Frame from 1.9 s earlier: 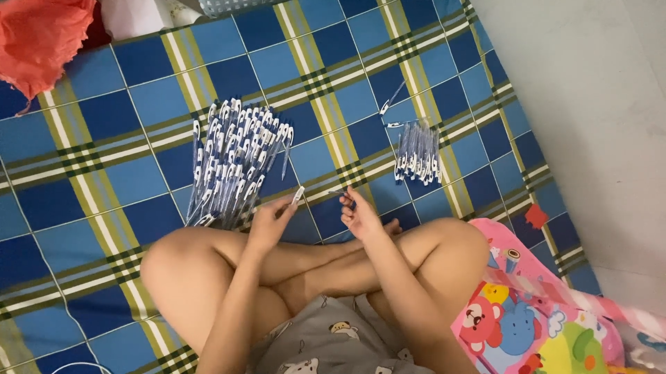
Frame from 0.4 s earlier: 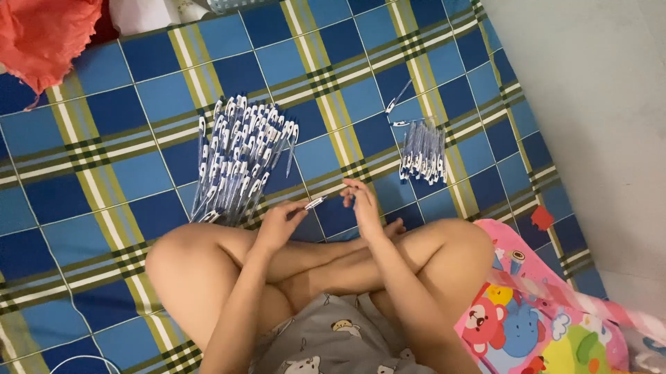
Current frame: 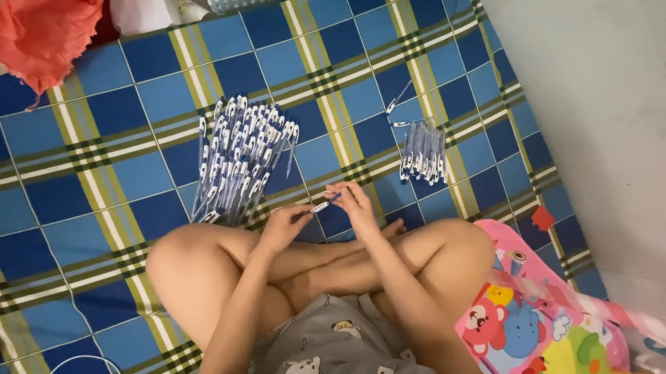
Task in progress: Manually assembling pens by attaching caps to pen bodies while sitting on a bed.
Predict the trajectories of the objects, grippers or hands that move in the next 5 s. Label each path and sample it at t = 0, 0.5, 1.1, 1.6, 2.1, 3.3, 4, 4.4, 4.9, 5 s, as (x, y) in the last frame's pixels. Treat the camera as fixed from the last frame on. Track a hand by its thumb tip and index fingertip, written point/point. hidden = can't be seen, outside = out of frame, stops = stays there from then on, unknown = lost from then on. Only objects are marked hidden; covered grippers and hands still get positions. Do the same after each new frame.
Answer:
clear blue pen with white clip: (312, 211) (314, 211) (316, 220) (391, 161) (426, 154) hidden hidden hidden hidden hidden
clear blue pen with white clip: hidden hidden hidden hidden (278, 196) (315, 206) (314, 200) (301, 190) (294, 198) (298, 201)
left hand: (310, 214)/(316, 206) (309, 214)/(316, 208) (311, 222)/(319, 219) (276, 207)/(266, 193) (276, 201)/(270, 187) (315, 204)/(315, 203) (314, 202)/(318, 201) (300, 194)/(303, 189) (294, 201)/(298, 192) (300, 204)/(301, 195)
right hand: (344, 187)/(337, 184) (334, 193)/(331, 205) (330, 221)/(325, 222) (386, 190)/(394, 188) (421, 168)/(433, 177) (342, 184)/(340, 185) (333, 189)/(323, 198) (339, 192)/(337, 190) (348, 182)/(343, 186) (349, 182)/(343, 186)

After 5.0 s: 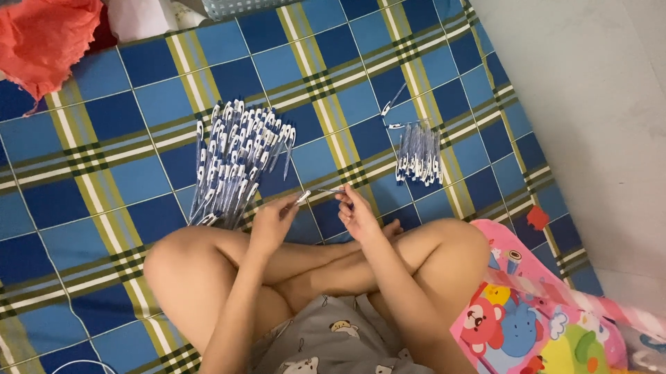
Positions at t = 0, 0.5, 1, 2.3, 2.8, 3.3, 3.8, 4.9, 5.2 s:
clear blue pen with white clip: (296, 204) (296, 215) (302, 212) (310, 216) (310, 216) (321, 222) (339, 204) hidden hidden
clear blue pen with white clip: (289, 153) (289, 153) (289, 153) (289, 153) (289, 153) (289, 153) (289, 153) (333, 206) (331, 212)
left hand: (297, 206)/(298, 198) (303, 212)/(294, 206) (305, 215)/(306, 208) (310, 223)/(313, 213) (310, 219)/(314, 211) (317, 223)/(325, 217) (323, 196)/(323, 187) (319, 229)/(324, 214) (326, 225)/(327, 213)
right hand: (346, 184)/(340, 189) (345, 185)/(340, 192) (353, 183)/(346, 192) (341, 189)/(335, 185) (328, 199)/(324, 196) (336, 219)/(334, 219) (362, 217)/(355, 212) (354, 185)/(353, 183) (342, 192)/(342, 192)

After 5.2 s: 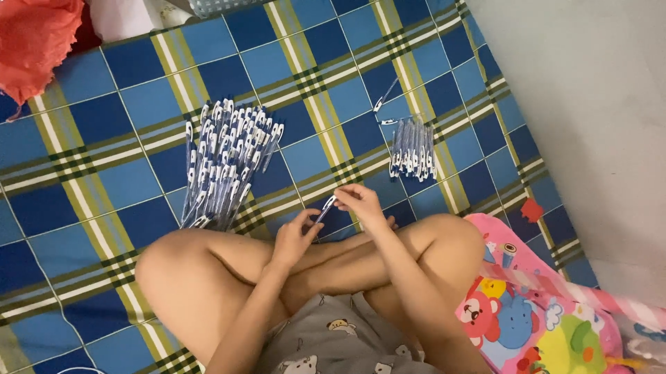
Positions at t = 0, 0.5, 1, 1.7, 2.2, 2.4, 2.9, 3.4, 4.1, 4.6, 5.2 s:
clear blue pen with white clip: (325, 211) (320, 212) (311, 200) (296, 185) (285, 199) (281, 208) (296, 204) (301, 209) (305, 212) (306, 214) (331, 205)
left hand: (319, 224)/(320, 212) (316, 218)/(320, 213) (310, 202)/(314, 200) (291, 189)/(298, 186) (279, 204)/(282, 183) (280, 205)/(282, 189) (294, 210)/(297, 202) (297, 212)/(303, 204) (301, 217)/(306, 208) (300, 219)/(308, 212) (287, 203)/(284, 195)
right hand: (335, 191)/(336, 191) (349, 179)/(349, 179) (335, 188)/(328, 196) (342, 192)/(337, 185) (350, 182)/(345, 188) (350, 182)/(346, 190) (349, 183)/(343, 190) (336, 191)/(335, 195) (334, 192)/(328, 189) (324, 204)/(326, 212) (346, 215)/(350, 226)

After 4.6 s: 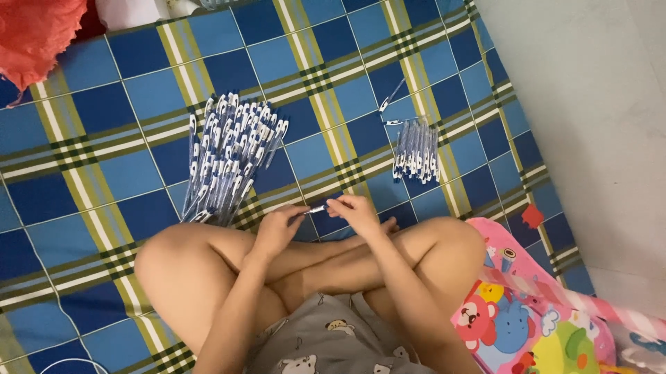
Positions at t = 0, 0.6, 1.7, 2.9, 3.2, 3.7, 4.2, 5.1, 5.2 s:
clear blue pen with white clip: (310, 211) (335, 202) (450, 151) stops
clear blue pen with white clip: hidden hidden (293, 197) (306, 202) (306, 194) (282, 186) (284, 211) (296, 209) (296, 210)
left hand: (303, 216)/(311, 209) (290, 199)/(287, 191) (300, 201)/(295, 190) (310, 206)/(312, 200) (306, 197)/(309, 199) (281, 192)/(289, 184) (285, 207)/(285, 190) (300, 211)/(302, 202) (299, 211)/(303, 203)
right hand: (327, 201)/(329, 209) (350, 213)/(353, 224) (382, 173)/(382, 170) (327, 193)/(326, 195) (325, 190)/(319, 197) (334, 192)/(333, 187) (343, 181)/(340, 190) (342, 182)/(341, 192) (334, 184)/(335, 192)

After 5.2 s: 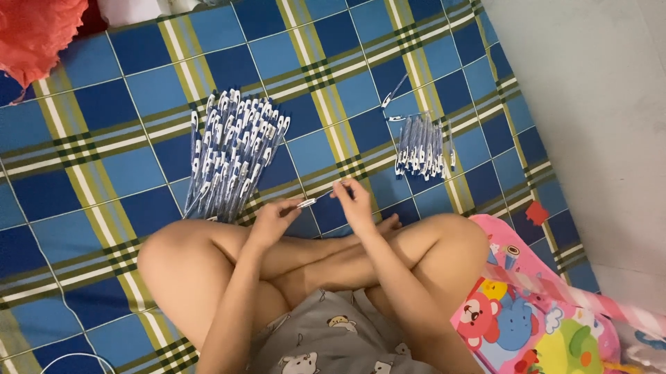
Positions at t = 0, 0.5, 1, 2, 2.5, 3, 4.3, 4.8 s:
clear blue pen with white clip: (298, 207) (299, 207) (303, 209) (307, 215) (417, 151) (422, 147) hidden hidden
clear blue pen with white clip: hidden hidden hidden hidden hidden (256, 178) (311, 192) (314, 191)
left hand: (300, 208)/(305, 200) (300, 209)/(305, 201) (302, 212)/(307, 204) (303, 219)/(311, 212) (257, 177)/(245, 168) (257, 180)/(251, 179) (315, 193)/(317, 189) (318, 192)/(319, 187)
right hand: (336, 181)/(336, 189) (339, 189)/(326, 184) (336, 185)/(332, 184) (315, 209)/(321, 221) (409, 169)/(410, 170) (418, 161)/(430, 159) (347, 165)/(345, 165) (346, 177)/(343, 178)

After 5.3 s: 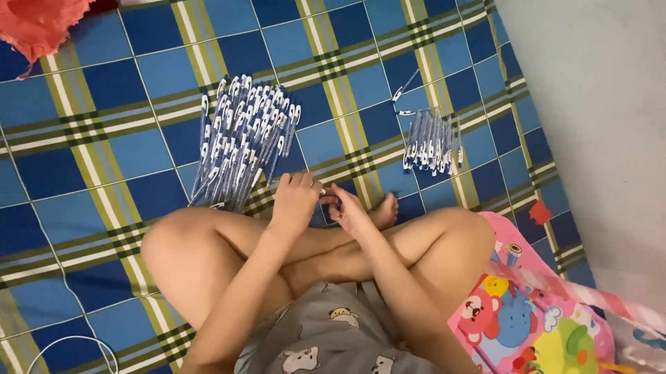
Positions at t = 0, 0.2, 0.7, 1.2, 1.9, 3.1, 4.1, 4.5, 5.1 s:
clear blue pen with white clip: (306, 189) (299, 186) (290, 194) (289, 192) (296, 201) (304, 205) (444, 142) stops
clear blue pen with white clip: (277, 158) (277, 158) (277, 158) (277, 158) (277, 158) (277, 158) (268, 169) (296, 177) (317, 203)
left hand: (313, 190)/(313, 190) (306, 184)/(309, 185) (294, 196)/(294, 189) (292, 191)/(293, 183) (301, 202)/(305, 193) (308, 208)/(314, 200) (270, 185)/(272, 176) (290, 200)/(283, 172) (319, 210)/(319, 199)
right hand: (332, 183)/(323, 190) (330, 187)/(326, 190) (343, 184)/(341, 188) (341, 184)/(340, 189) (344, 184)/(343, 187) (320, 199)/(321, 199) (442, 157)/(440, 171) (376, 160)/(380, 157) (333, 183)/(333, 180)

